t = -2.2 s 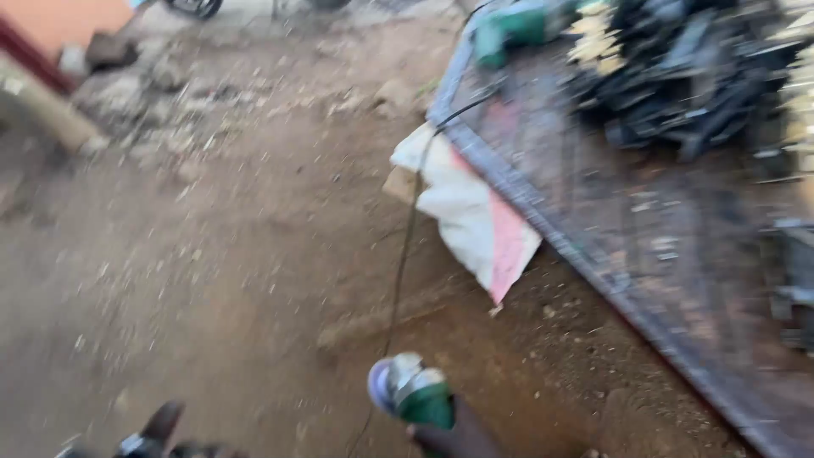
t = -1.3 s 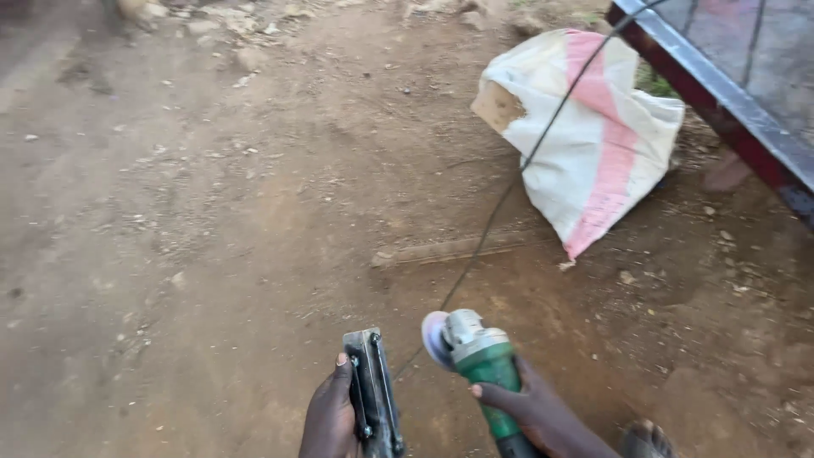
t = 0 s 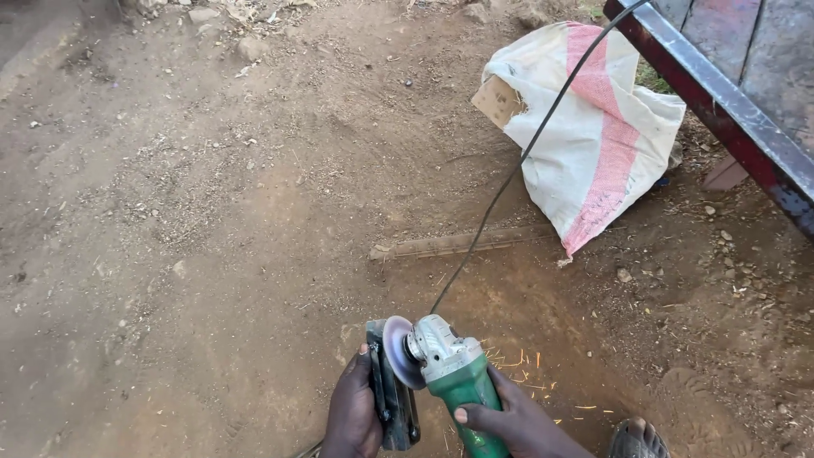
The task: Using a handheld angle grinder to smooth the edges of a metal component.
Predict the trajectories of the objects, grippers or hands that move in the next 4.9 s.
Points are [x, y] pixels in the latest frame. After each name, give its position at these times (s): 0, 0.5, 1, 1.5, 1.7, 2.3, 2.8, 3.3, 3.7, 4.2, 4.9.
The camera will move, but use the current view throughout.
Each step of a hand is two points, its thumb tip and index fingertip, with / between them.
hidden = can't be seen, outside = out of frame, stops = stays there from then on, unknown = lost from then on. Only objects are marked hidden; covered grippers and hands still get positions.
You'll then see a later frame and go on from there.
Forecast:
green angle grinder: [463, 384] [458, 390] [462, 383] [455, 413] [457, 404] [463, 393] [465, 382] [458, 410] stops
metal bracket with bolts: [392, 388] [377, 378] [367, 389] [361, 389] [366, 390] [371, 396] [378, 390] [361, 391] stops
left hand: [363, 343]/[384, 340] [349, 338]/[369, 334] [332, 336]/[358, 343] [331, 337]/[345, 336] [335, 336]/[352, 333] [345, 334]/[366, 340] [361, 346]/[371, 350] [348, 349]/[359, 346] [348, 352]/[354, 350] [347, 354]/[356, 347] [349, 355]/[362, 359]
right hand: [458, 410]/[458, 360] [453, 419]/[451, 365] [461, 411]/[451, 361] [452, 441]/[446, 373] [457, 437]/[447, 373] [463, 421]/[449, 366] [453, 413]/[454, 358] [456, 451]/[453, 371] [450, 453]/[439, 382] [453, 456]/[446, 377] [454, 454]/[458, 373]

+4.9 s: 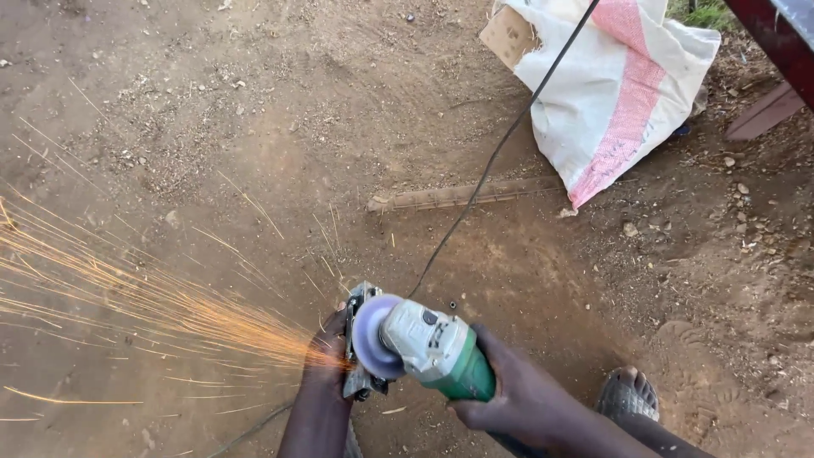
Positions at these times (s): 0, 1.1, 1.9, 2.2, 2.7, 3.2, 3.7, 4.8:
green angle grinder: [455, 364] [459, 356] [458, 359] [456, 350] [457, 353] [466, 340] [461, 346] [454, 359]
metal bracket with bolts: [357, 341] [342, 331] [335, 331] [341, 325] [324, 318] [349, 303] [346, 305] [332, 298]
left hand: [347, 304]/[360, 308] [326, 305]/[336, 302] [313, 312]/[324, 308] [311, 308]/[326, 306] [280, 296]/[305, 299] [324, 272]/[333, 294] [322, 275]/[332, 297] [303, 276]/[316, 288]
right hand: [452, 403]/[458, 324] [456, 395]/[459, 327] [452, 395]/[451, 337] [453, 389]/[453, 332] [451, 392]/[460, 333] [463, 376]/[478, 327] [457, 385]/[473, 338] [457, 398]/[466, 342]

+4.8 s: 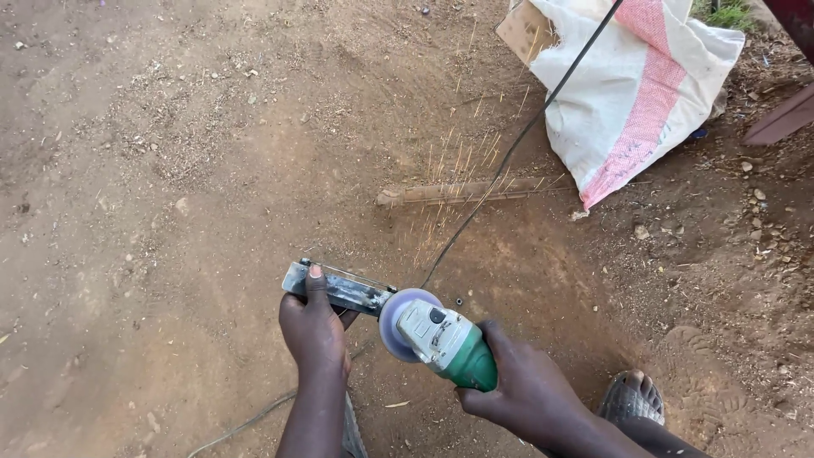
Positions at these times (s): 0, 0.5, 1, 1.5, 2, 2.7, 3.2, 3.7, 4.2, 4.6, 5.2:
green angle grinder: [462, 355] [472, 336] [504, 309] [501, 293] [506, 306] [505, 303] [498, 315] [498, 317] [504, 303] [493, 321] [489, 355]
metal bracket with bolts: [341, 290] [334, 292] [375, 300] [416, 312] [415, 324] [425, 334] [416, 311] [417, 302] [431, 308] [404, 286] [340, 269]
left hand: [313, 267]/[325, 280] [298, 267]/[313, 279] [378, 298]/[374, 273] [426, 305]/[424, 288] [424, 312]/[420, 292] [433, 317]/[431, 296] [421, 296]/[417, 278] [370, 277]/[402, 278] [372, 279]/[425, 281] [330, 271]/[401, 258] [301, 259]/[328, 247]
right hand: [463, 394]/[473, 339] [474, 375]/[488, 333] [486, 337]/[508, 295] [487, 331]/[517, 291] [483, 337]/[520, 300] [484, 336]/[516, 297] [476, 343]/[509, 303] [481, 350]/[508, 311] [483, 337]/[515, 300] [482, 356]/[506, 310] [491, 405]/[498, 341]

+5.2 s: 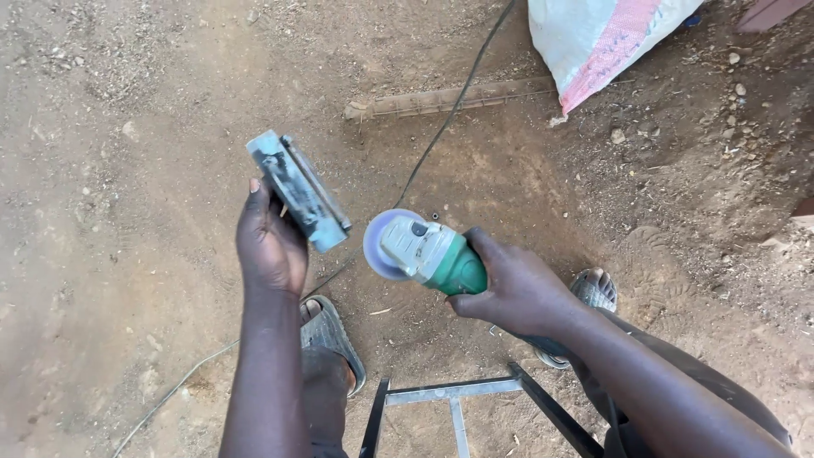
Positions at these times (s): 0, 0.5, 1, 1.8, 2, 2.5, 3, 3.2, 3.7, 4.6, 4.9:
green angle grinder: [452, 265] [503, 207] [494, 208] [468, 228] stops
metal bracket with bolts: [299, 191] [384, 241] [381, 258] [389, 234] [393, 237] [395, 233] [395, 242] [388, 237] stops
left hand: [254, 182]/[283, 168] [381, 228]/[387, 216] [379, 208]/[382, 262] [377, 239]/[394, 225] [386, 235]/[399, 226] stops
right hand: [452, 308]/[462, 252] [478, 232]/[503, 201] [467, 236]/[494, 208] [450, 260]/[462, 216] [457, 261]/[467, 215] [457, 264]/[467, 224] [460, 263]/[465, 224] [463, 260]/[467, 221] stops

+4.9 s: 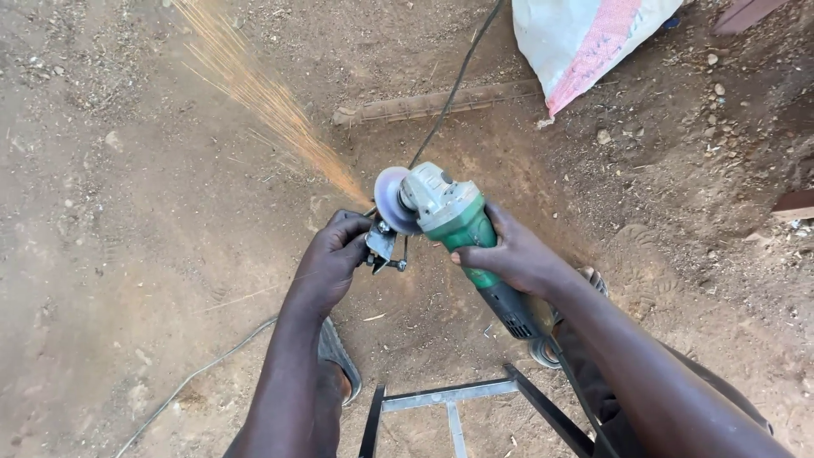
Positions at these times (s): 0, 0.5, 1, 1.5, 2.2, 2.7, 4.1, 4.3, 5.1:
green angle grinder: [463, 232] [465, 229] [458, 230] [460, 227] [453, 233] [451, 239] [488, 204] [485, 206] [475, 209]
metal bracket with bolts: [383, 243] [392, 245] [393, 244] [382, 236] [390, 244] [394, 250] [385, 223] [398, 230] [398, 238]
left hand: [377, 238]/[389, 234] [383, 235]/[394, 232] [379, 237]/[388, 230] [371, 235]/[380, 226] [381, 242]/[382, 236] [385, 245]/[385, 238] [371, 217]/[383, 218] [403, 229]/[402, 220] [406, 231]/[406, 217]
right hand: [456, 265]/[463, 225] [456, 258]/[464, 216] [447, 269]/[466, 221] [450, 262]/[469, 218] [445, 269]/[466, 223] [440, 274]/[465, 228] [466, 228]/[493, 200] [464, 230]/[492, 200] [459, 244]/[485, 204]

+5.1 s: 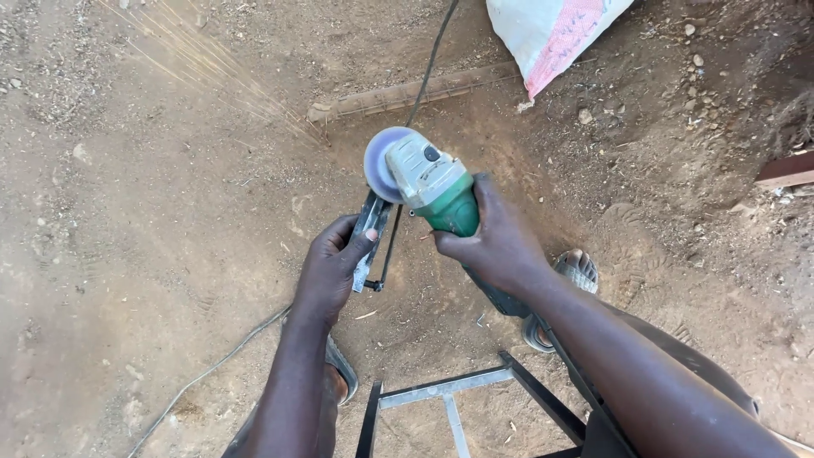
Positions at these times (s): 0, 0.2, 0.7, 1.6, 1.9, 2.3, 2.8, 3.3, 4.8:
green angle grinder: [449, 204] [447, 203] [448, 202] [449, 204] [444, 209] [442, 212] [445, 208] [445, 207] [432, 223]
metal bracket with bolts: [373, 238] [374, 238] [367, 231] [369, 240] [380, 250] [377, 249] [377, 248] [381, 248] [361, 250]
left hand: [380, 231]/[380, 216] [380, 232]/[380, 218] [372, 228]/[372, 215] [369, 224]/[375, 216] [386, 232]/[390, 224] [389, 231]/[391, 224] [386, 230]/[388, 222] [390, 236]/[390, 228] [291, 214]/[374, 217]
right hand: [434, 241]/[459, 197] [433, 243]/[457, 199] [433, 242]/[458, 199] [437, 238]/[460, 197] [431, 242]/[456, 200] [427, 246]/[455, 201] [430, 245]/[457, 199] [431, 246]/[457, 201] [425, 260]/[440, 215]

